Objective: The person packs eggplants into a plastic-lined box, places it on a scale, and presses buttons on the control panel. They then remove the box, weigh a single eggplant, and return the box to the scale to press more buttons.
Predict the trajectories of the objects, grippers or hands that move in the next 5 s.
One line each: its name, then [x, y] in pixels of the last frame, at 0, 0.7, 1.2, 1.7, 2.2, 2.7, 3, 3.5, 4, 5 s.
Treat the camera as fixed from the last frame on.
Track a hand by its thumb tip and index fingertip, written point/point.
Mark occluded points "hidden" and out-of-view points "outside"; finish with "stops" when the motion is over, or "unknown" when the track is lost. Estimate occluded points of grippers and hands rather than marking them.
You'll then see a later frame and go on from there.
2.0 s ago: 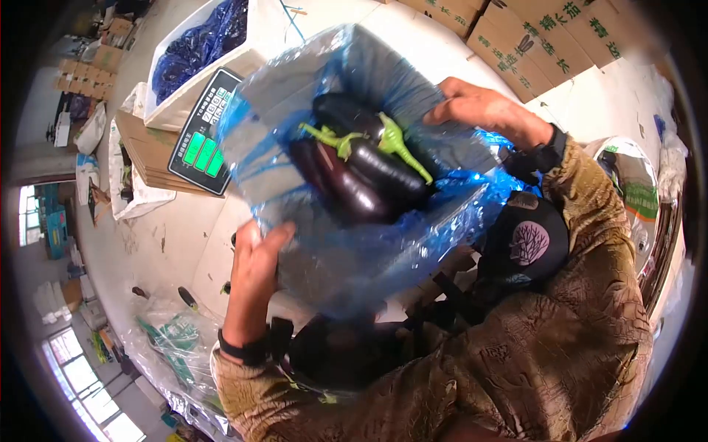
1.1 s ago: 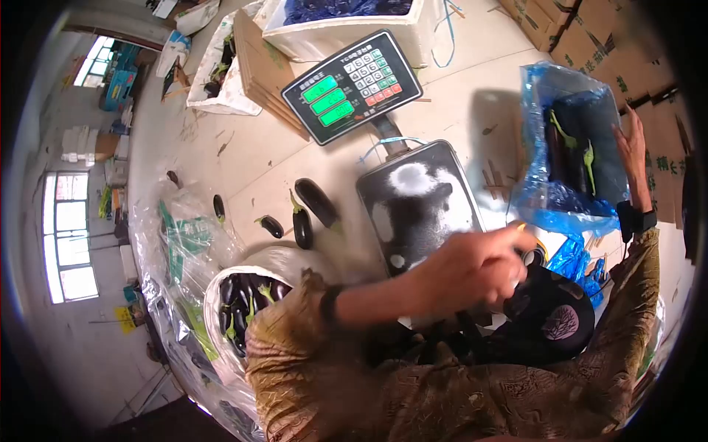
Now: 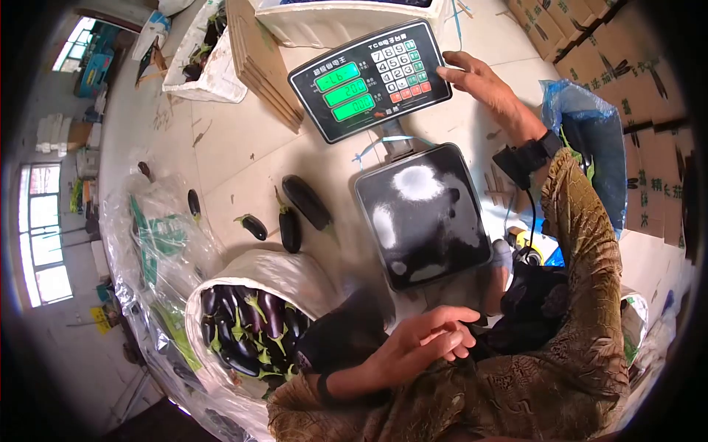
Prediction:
large long dark eggplant: [306, 201] [306, 201] [306, 201] [306, 201] [306, 201] [299, 204] [287, 191] [402, 268] [524, 433] [483, 378]
left hand: [456, 334]/[473, 316] [443, 365]/[468, 339] [450, 390]/[467, 365] [326, 300]/[331, 287] [333, 231]/[315, 230] [313, 209]/[310, 209] [309, 236]/[299, 207] [358, 366]/[376, 279] outside/[486, 400] [435, 416]/[487, 381]
right hand: [443, 74]/[447, 57] [469, 143]/[467, 127] [504, 252]/[502, 241] [520, 294]/[511, 281] [511, 293]/[502, 281] [505, 295]/[497, 284] [518, 278]/[512, 267] [537, 412]/[542, 362] outside [457, 294]/[453, 294]

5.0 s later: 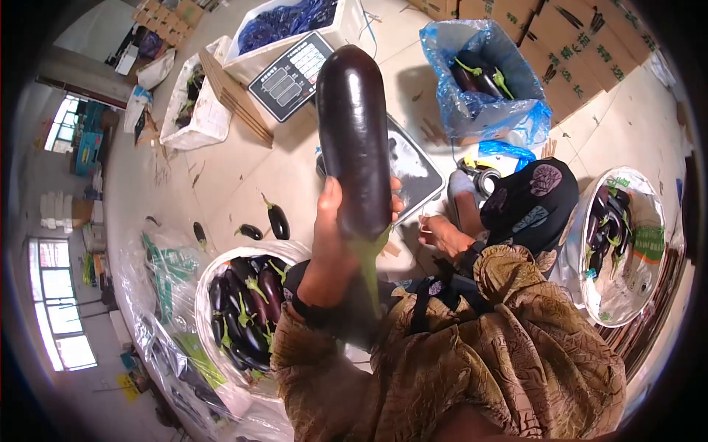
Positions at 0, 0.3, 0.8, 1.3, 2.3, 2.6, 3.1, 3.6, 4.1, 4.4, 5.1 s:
cardboard box lined with blue plastic, holding eggplants: [485, 80] [485, 80] [485, 80] [485, 80] [485, 80] [485, 80] [485, 80] [485, 80] [476, 79] [466, 75] [369, 157]
large long dark eggplant: [354, 144] [311, 149] [255, 178] [287, 195] stops
left hand: [321, 174]/[379, 167] [279, 175]/[329, 170] [244, 191]/[267, 189] [295, 198]/[287, 204] [304, 194]/[291, 193] [313, 177]/[309, 172] [350, 141]/[364, 124] [410, 91]/[403, 90] [443, 82]/[435, 85] [409, 78]/[405, 82] [324, 192]/[323, 201]
right hand: [420, 216]/[419, 222] [424, 214]/[425, 219] [408, 211]/[404, 212] [403, 210]/[402, 213] [400, 207]/[399, 216] [386, 211]/[383, 222] [435, 77]/[427, 84] [510, 54]/[521, 51] [507, 63]/[515, 67] [515, 56]/[525, 64] [408, 121]/[439, 116]

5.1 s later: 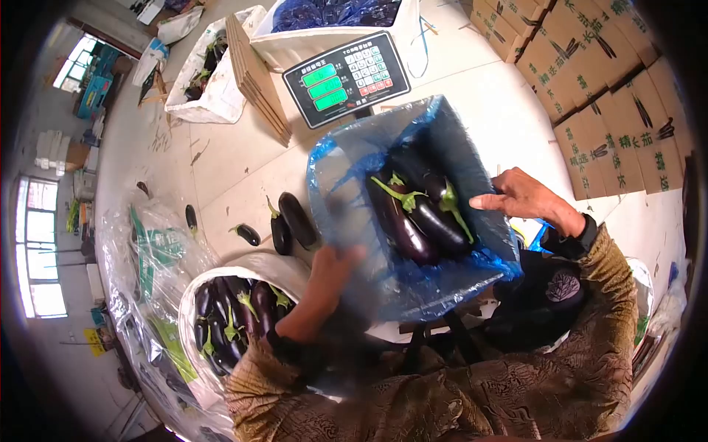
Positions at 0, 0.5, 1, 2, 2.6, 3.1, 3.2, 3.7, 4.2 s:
left hand: [360, 253]/[354, 258] [317, 221]/[300, 202] [324, 225]/[301, 203] [321, 229]/[289, 202] [387, 250]/[385, 201] [375, 241]/[360, 192] [364, 232]/[337, 185] [335, 221]/[297, 195] [339, 163]/[300, 122]
right hand: [479, 200]/[510, 202] [498, 137]/[493, 142] [484, 164]/[486, 144] [468, 172]/[466, 114] [448, 238]/[424, 192] [461, 219]/[439, 173] [468, 202]/[450, 149] [483, 197]/[496, 143] [475, 217]/[494, 188]

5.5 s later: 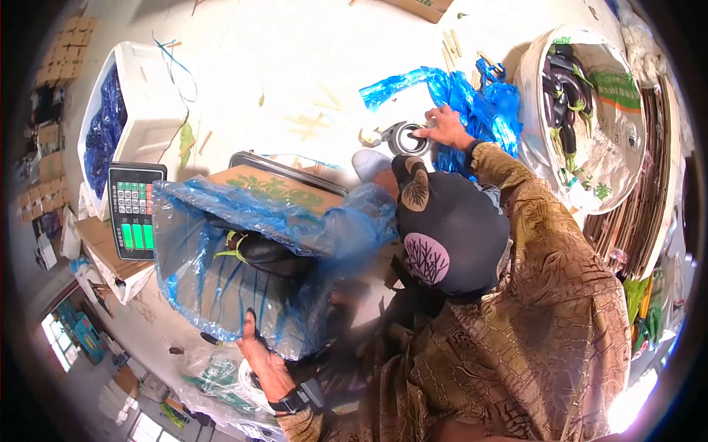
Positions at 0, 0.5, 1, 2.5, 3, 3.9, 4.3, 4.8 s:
cardboard box lined with blue plastic, holding eggplants: [265, 254] [264, 254] [258, 251] [361, 34] [368, 22] [276, 62] stops
crumpled blue plastic bags: [476, 105] [484, 118] [467, 108] [347, 158] stops
left hand: [248, 312]/[247, 307] [248, 313]/[250, 308] [250, 314]/[242, 307] [330, 99]/[319, 91] [318, 314]/[324, 279] [292, 368]/[288, 341] [274, 352]/[266, 323] [257, 346]/[252, 316]
right hand: [419, 134]/[431, 116] [453, 125]/[449, 113] [430, 111]/[429, 93] outside outside [148, 185]/[151, 159] [139, 191]/[137, 159] [142, 193]/[143, 158]

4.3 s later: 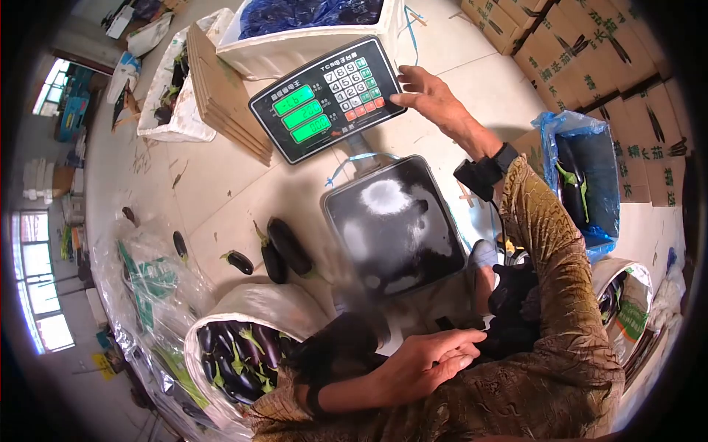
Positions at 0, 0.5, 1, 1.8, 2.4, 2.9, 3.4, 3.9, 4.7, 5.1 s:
left hand: [464, 359]/[481, 330] [456, 347]/[472, 317] [457, 354]/[471, 323] [460, 369]/[474, 338] [460, 382]/[479, 349] [459, 379]/[477, 346] [456, 376]/[474, 345] [372, 317]/[378, 297] [376, 278]/[385, 261] [455, 325]/[465, 301]
right hand: [394, 97]/[402, 71] [374, 96]/[393, 74] [380, 100]/[394, 73] [380, 93]/[385, 77] [417, 123]/[416, 93] [405, 115]/[422, 91] [405, 117]/[421, 88] [437, 223]/[451, 217] [437, 231]/[453, 219] [474, 205]/[471, 194]

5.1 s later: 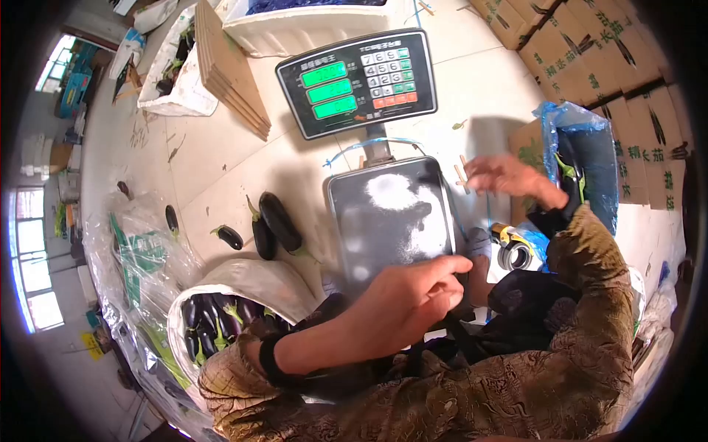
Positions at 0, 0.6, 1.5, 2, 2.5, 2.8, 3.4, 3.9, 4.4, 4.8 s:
cardboard box lined with blue plastic, holding eggplants: [575, 166] [571, 178] [559, 171] [552, 244] [413, 265] [409, 266] [409, 266] [409, 264] [415, 254] [407, 260]
crumpled blue plastic bags: [535, 245] [535, 245] [535, 245] [535, 245] [535, 245] [535, 245] [535, 245] [535, 245] [535, 245] [585, 267]
left hand: [451, 296]/[462, 271] [542, 252]/[538, 230] [527, 176]/[517, 177] [487, 286]/[479, 282] [352, 303]/[341, 301] [299, 296]/[271, 264] [308, 295]/[284, 262] [336, 299]/[328, 273] [357, 294]/[342, 273] [370, 290]/[350, 276]
right hand: [472, 183]/[469, 174] [606, 193]/[604, 188] [598, 187]/[605, 193] [632, 254]/[619, 246] [489, 259]/[514, 258] [519, 217]/[522, 182] [502, 237]/[501, 203] [485, 252]/[502, 219] [536, 225]/[540, 216] [547, 237]/[539, 236]

